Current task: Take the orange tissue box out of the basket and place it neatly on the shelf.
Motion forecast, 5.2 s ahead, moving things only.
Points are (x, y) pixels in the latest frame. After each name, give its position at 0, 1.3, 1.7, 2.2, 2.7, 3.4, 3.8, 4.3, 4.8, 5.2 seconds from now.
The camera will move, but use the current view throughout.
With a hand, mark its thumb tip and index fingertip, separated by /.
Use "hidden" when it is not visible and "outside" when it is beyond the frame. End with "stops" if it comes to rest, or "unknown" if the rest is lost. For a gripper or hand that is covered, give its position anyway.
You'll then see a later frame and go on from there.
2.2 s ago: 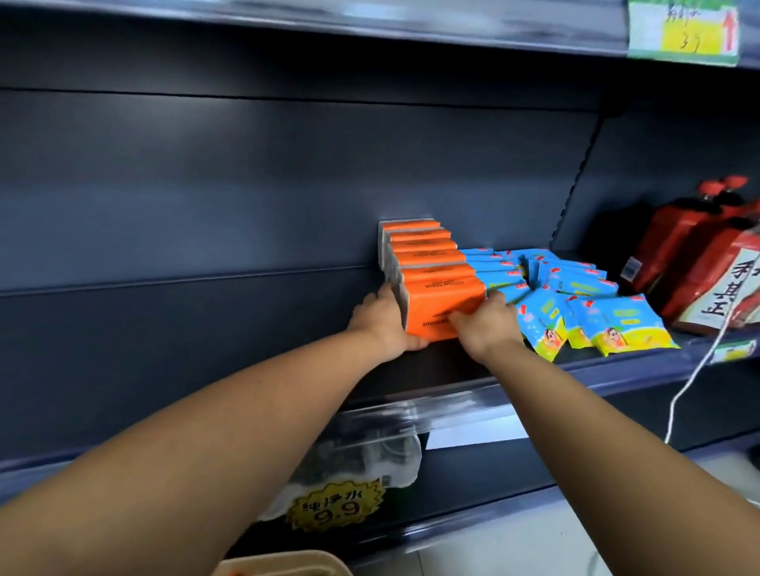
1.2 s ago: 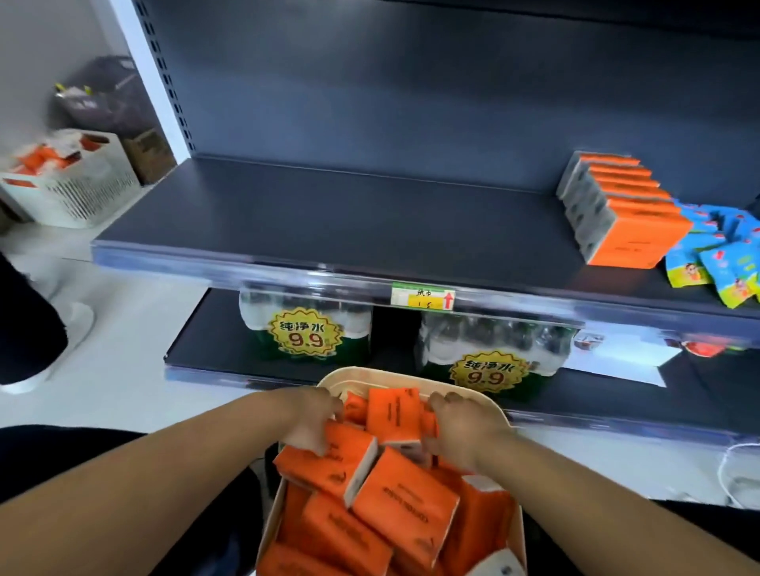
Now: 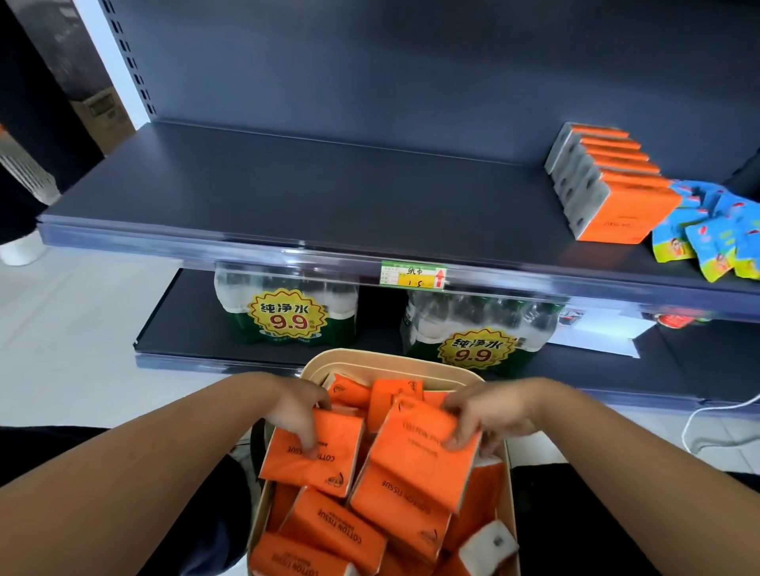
orange tissue pack: (424, 451) (472, 387) (606, 248) (636, 245) (629, 249) (623, 245) (650, 246) stops
orange tissue pack: (312, 450) (351, 398) (461, 333) (567, 328) (512, 340) (432, 364) (432, 362) (414, 385) (400, 376) (390, 352)
orange tissue pack: (477, 501) (477, 501) (477, 501) (477, 501) (477, 501) (477, 501) (477, 501) (477, 501) (463, 447) (428, 364)
left hand: (317, 454)/(332, 407) (349, 409)/(348, 376) (447, 346)/(435, 312) (544, 341)/(516, 313) (491, 354)/(466, 328) (424, 378)/(408, 350) (424, 378)/(416, 342) (416, 396)/(408, 362) (403, 382)/(390, 353) (391, 339)/(399, 340)
right hand: (449, 455)/(427, 430) (491, 411)/(462, 365) (614, 276)/(619, 223) (652, 261)/(647, 197) (629, 250)/(645, 191) (634, 265)/(643, 190) (479, 316)/(473, 296) (476, 446)/(446, 396) (472, 427)/(456, 406) (454, 343)/(441, 339)

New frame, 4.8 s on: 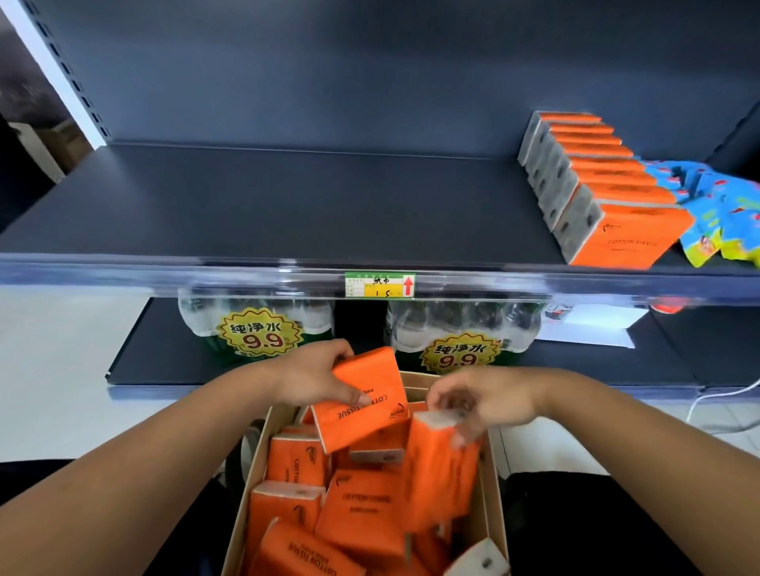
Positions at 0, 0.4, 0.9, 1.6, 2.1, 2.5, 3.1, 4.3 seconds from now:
orange tissue pack: (360, 399) (348, 374) (383, 347) (392, 322) (417, 250) (471, 169) (490, 147) (516, 113)
orange tissue pack: (437, 469) (392, 382) (399, 356) (392, 366) (416, 303) (470, 215) (499, 182) (515, 138)
left hand: (372, 402)/(360, 370) (357, 357)/(367, 355) (374, 327)/(377, 331) (379, 372)/(373, 320) (403, 317)/(384, 250) (460, 227)/(433, 166) (497, 193)/(468, 143) (488, 153)/(478, 143)
right hand: (448, 446)/(430, 423) (419, 358)/(410, 352) (424, 338)/(421, 326) (423, 373)/(420, 327) (444, 325)/(444, 238) (490, 234)/(494, 160) (524, 176)/(506, 130) (487, 190)/(488, 168)

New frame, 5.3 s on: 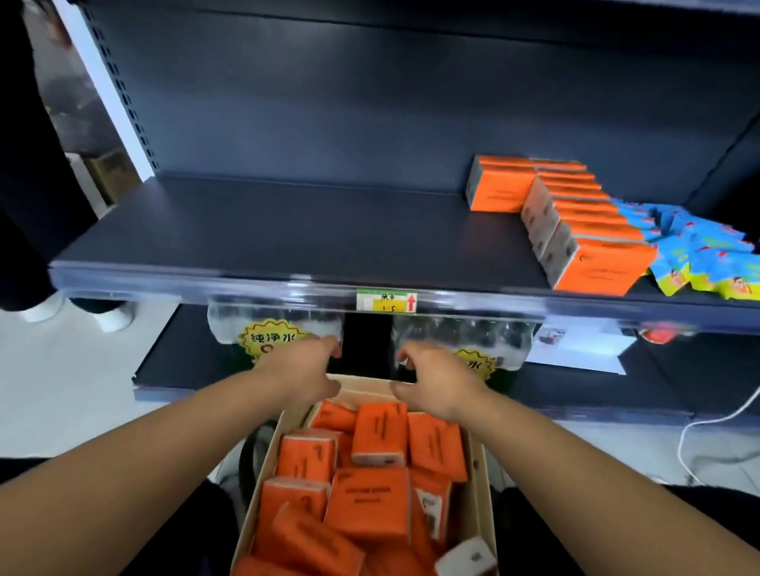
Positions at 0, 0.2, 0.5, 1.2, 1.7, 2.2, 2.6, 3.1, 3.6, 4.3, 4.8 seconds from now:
orange tissue pack: (369, 504) (369, 504) (369, 508) (378, 477) (409, 379) (444, 372) (427, 398) (427, 402) (431, 398) (486, 283) (498, 193)
orange tissue pack: (306, 457) (306, 457) (306, 457) (306, 457) (306, 457) (306, 457) (312, 461) (315, 462) (326, 433) (369, 323) (477, 227)
left hand: (341, 384)/(340, 350) (338, 444)/(342, 410) (338, 479)/(342, 443) (356, 482)/(355, 446) (387, 377)/(382, 351) (381, 382)/(386, 356) (303, 463)/(323, 436) (316, 470)/(339, 437) (320, 424)/(330, 395) (356, 302)/(358, 285) (461, 218)/(455, 200)
right hand: (390, 385)/(396, 359) (377, 457)/(384, 419) (384, 491)/(396, 467) (387, 480)/(402, 446) (438, 392)/(436, 364) (467, 372)/(465, 349) (449, 396)/(445, 373) (448, 400)/(444, 378) (451, 394)/(446, 372) (513, 292)/(507, 269) (523, 212)/(519, 185)

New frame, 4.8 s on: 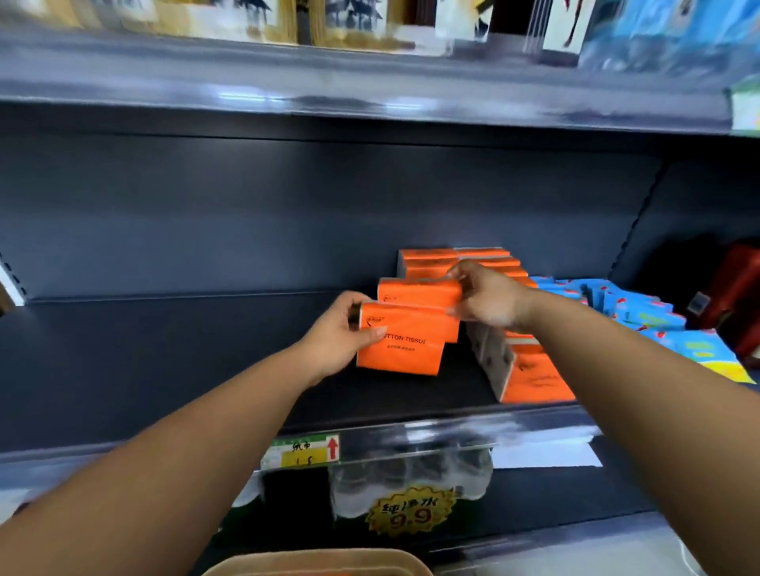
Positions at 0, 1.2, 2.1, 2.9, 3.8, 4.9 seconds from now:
orange tissue pack: (420, 297) (425, 276) (435, 276) stops
orange tissue pack: (403, 338) (433, 306) (438, 300) stops
left hand: (383, 329)/(375, 308) (417, 332)/(395, 276) (332, 410)/(331, 382) outside outside/(271, 571) outside
right hand: (452, 313)/(443, 284) (454, 284)/(443, 263) (367, 404)/(373, 377) outside outside outside

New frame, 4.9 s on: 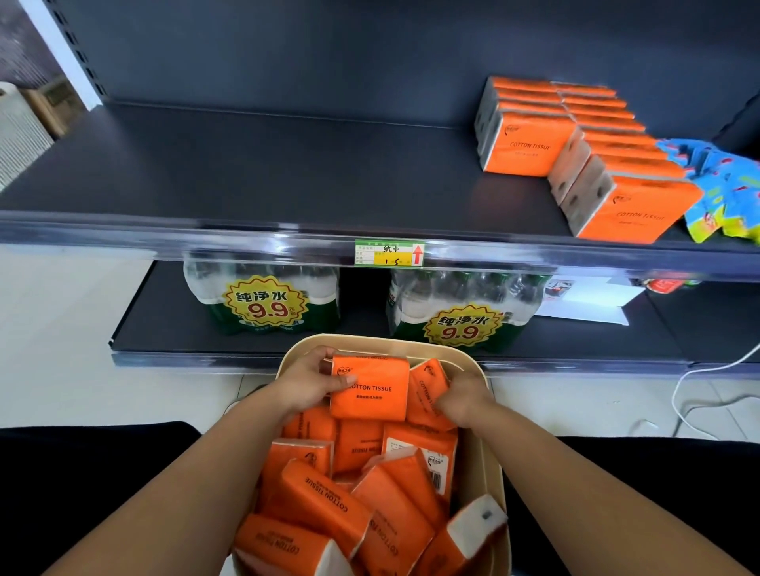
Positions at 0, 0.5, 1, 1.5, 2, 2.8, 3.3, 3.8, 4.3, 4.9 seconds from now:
orange tissue pack: (369, 388) (371, 395) (377, 392) (392, 356) (454, 283) (530, 168) (534, 169) stops
orange tissue pack: (429, 394) (422, 394) (400, 358) (411, 316) (470, 232) (533, 126) (535, 133) (534, 134) (542, 132) (542, 132)
left hand: (356, 377)/(345, 355) (359, 383)/(351, 360) (366, 382)/(355, 351) (378, 337)/(378, 322) (438, 264)/(423, 241) (512, 162)/(490, 145) (511, 190)/(492, 145) (513, 191)/(500, 138) (469, 186)/(462, 153) (338, 381)/(340, 363)
right hand: (429, 391)/(434, 390) (440, 395)/(427, 371) (419, 366)/(408, 348) (434, 325)/(425, 310) (472, 302)/(485, 233) (549, 174)/(561, 112) (562, 173)/(563, 111) (567, 176)/(559, 120) (519, 164)/(529, 144) (390, 370)/(389, 353)

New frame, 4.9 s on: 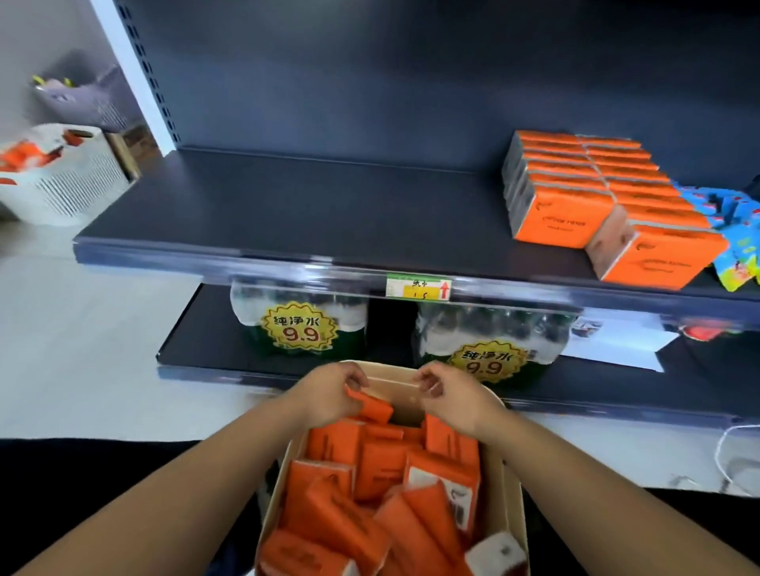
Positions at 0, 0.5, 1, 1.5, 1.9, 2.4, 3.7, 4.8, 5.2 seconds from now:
orange tissue pack: (335, 443) (345, 445) (345, 447) (348, 447) (352, 441) (375, 389) (562, 240) (579, 197) (579, 197)
orange tissue pack: (435, 518) (431, 517) (431, 518) (425, 500) (429, 469) (464, 408) (616, 293) (605, 228) (603, 237)
left hand: (363, 407)/(366, 390) (351, 442)/(363, 421) (353, 448)/(363, 420) (350, 456)/(359, 422) (361, 431)/(361, 402) (370, 378)/(363, 360) (549, 236)/(527, 221) (536, 256)/(528, 223) (545, 261)/(529, 230)
right hand: (414, 400)/(413, 383) (411, 491)/(416, 475) (417, 510)/(424, 479) (429, 476)/(426, 457) (437, 447)/(431, 422) (489, 407)/(478, 383) (615, 293)/(601, 267) (594, 238)/(601, 212) (613, 237)/(598, 207)

